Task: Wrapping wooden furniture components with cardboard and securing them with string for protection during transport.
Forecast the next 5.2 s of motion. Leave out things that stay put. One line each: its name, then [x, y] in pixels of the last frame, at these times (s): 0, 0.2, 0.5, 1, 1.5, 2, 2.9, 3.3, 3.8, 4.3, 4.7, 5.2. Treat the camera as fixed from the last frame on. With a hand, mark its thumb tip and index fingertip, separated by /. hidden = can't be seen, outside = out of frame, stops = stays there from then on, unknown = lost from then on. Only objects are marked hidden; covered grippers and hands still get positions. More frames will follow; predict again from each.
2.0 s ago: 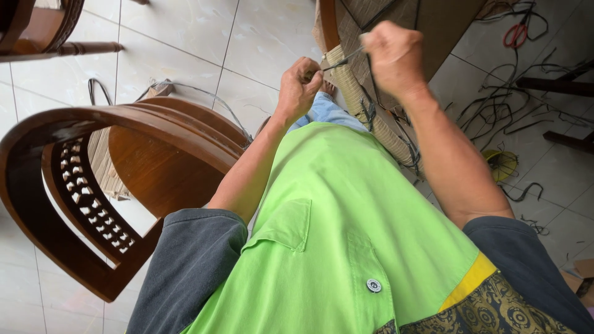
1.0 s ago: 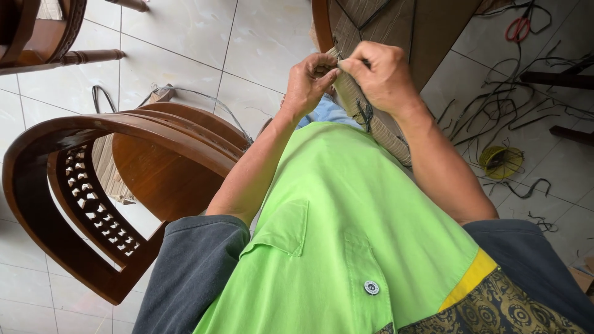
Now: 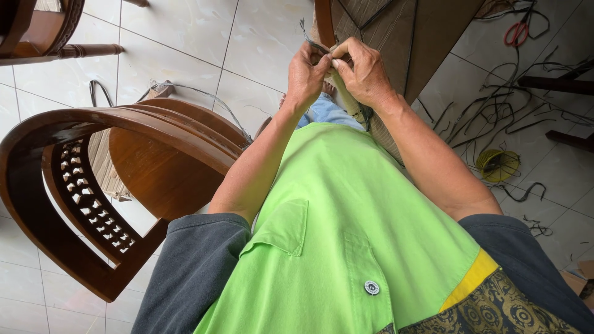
short dark tying string: [324, 51] [326, 52] [328, 55] [333, 53] [339, 64] [338, 63] stops
left hand: [329, 55]/[325, 57] [331, 58]/[319, 46] [329, 72]/[321, 41] [330, 65]/[327, 38] [332, 69]/[332, 67] [341, 66]/[335, 69] [303, 87]/[297, 84] [350, 96]/[332, 88] [368, 112]/[348, 103] [419, 155]/[395, 144] [351, 190]/[338, 179] [317, 245]/[309, 243]
right hand: [335, 60]/[336, 56] [334, 57]/[335, 55] [338, 57]/[333, 59] [345, 59]/[345, 65] [342, 61]/[341, 68] [343, 60]/[342, 65] [383, 113]/[394, 89] [363, 134]/[380, 112] [434, 136]/[435, 118] [431, 182]/[435, 159] [427, 178]/[436, 157] [441, 182]/[450, 161]

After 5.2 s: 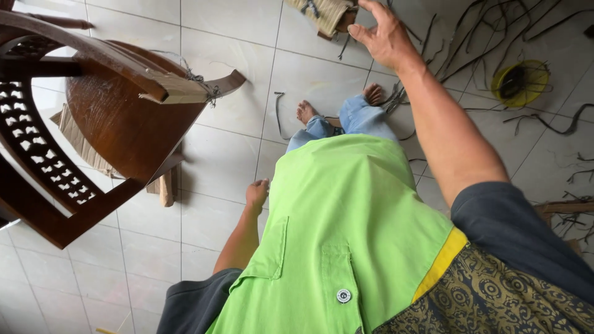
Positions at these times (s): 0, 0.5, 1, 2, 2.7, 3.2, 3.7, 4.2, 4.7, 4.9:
left hand: [267, 179]/[263, 182] outside/[299, 7] [292, 27]/[278, 20] [323, 1]/[304, 19] outside outside/[283, 2] [319, 8]/[280, 23] [351, 61]/[340, 73] [379, 166]/[375, 170] [391, 170]/[389, 172]
right hand: [351, 32]/[360, 1] [470, 145]/[469, 146] [448, 139]/[445, 137] [460, 110]/[455, 110] [410, 140]/[404, 141] [426, 131]/[420, 132] [450, 112]/[441, 114] [493, 79]/[487, 78] [486, 61]/[481, 59] [458, 51]/[453, 49]

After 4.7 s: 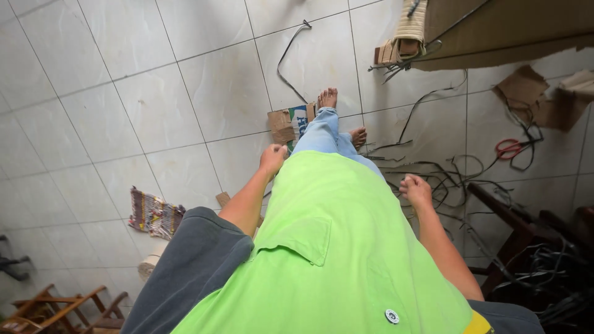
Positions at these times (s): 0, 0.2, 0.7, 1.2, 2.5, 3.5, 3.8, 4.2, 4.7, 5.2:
left hand: [289, 147]/[284, 147] [290, 161]/[287, 162] [368, 50]/[346, 46] [397, 21]/outside [315, 113]/[305, 108] [309, 118]/[302, 115] [291, 129]/[287, 127] [253, 137]/[252, 137] [170, 132]/[175, 133] [90, 88]/[97, 90]
right hand: [408, 178]/[408, 176] [410, 150]/[410, 147] [400, 183]/[398, 181] [381, 204]/[381, 200] [375, 202]/[377, 196] [376, 193]/[377, 189] [380, 185]/[380, 181] [368, 167]/[370, 165] [273, 106]/[282, 106] [200, 91]/[209, 92]

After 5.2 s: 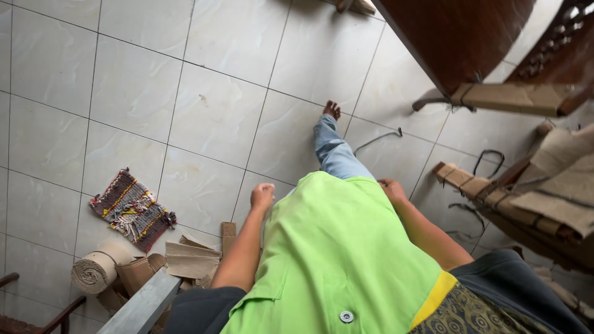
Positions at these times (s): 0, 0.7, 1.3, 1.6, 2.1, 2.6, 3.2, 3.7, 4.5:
cardboard sheet with blue AQUA print: [399, 185] [399, 185] [399, 185] [399, 185] [399, 185] [399, 185] [399, 185] [399, 185] [477, 217]
left hand: [275, 187]/[272, 187] [217, 122]/[216, 121] [206, 90]/[206, 90] [216, 105]/[216, 104] [270, 152]/[268, 149] [325, 171]/[321, 165] [360, 205]/[356, 184] [358, 196]/[351, 180] [495, 249]/[497, 251]
right hand: [376, 183]/[376, 182] [315, 145]/[318, 145] [273, 180]/[277, 181] [286, 180]/[289, 180] [321, 252]/[323, 249] [320, 264]/[316, 261] [381, 227]/[379, 227] [404, 206]/[402, 207] [514, 274]/[523, 274]

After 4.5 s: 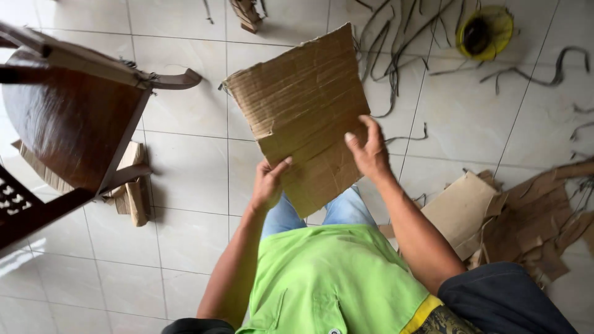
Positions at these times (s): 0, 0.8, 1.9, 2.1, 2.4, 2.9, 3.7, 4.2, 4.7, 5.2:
cardboard sheet with blue AQUA print: [304, 119] [222, 30] outside outside outside outside outside outside stops
left hand: [299, 155]/[295, 161] [54, 48]/[125, 46] outside outside outside outside outside outside outside outside
right hand: [349, 134]/[363, 115] outside/[242, 1] outside outside outside outside outside outside outside outside

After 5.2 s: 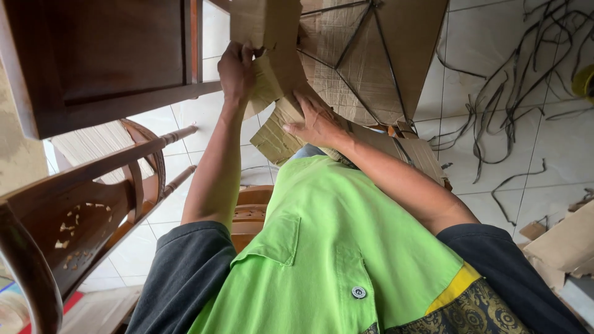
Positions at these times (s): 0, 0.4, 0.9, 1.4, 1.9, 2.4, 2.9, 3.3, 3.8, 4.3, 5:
cardboard sheet with blue AQUA print: [274, 74] [276, 50] [250, 50] [219, 61] [234, 38] [265, 55] [260, 36] [260, 43] [255, 34] [263, 43] [263, 18]
left hand: [246, 42]/[254, 54] [263, 1]/[254, 25] [195, 0]/[182, 34] [150, 60]/[134, 101] [187, 61]/[184, 60] [235, 35]/[235, 42] [285, 79]/[263, 31] [276, 68]/[243, 42] [257, 59]/[221, 45] [265, 5]/outside [265, 20]/outside
right hand: [285, 127]/[296, 90] [294, 119]/[300, 84] [292, 89]/[305, 64] [300, 92]/[303, 91] [324, 83]/[321, 72] [289, 65]/[291, 75] [277, 35]/[281, 38] [277, 34]/[281, 37] [265, 22]/[271, 18] [259, 22]/[266, 18] [255, 75]/[265, 34]

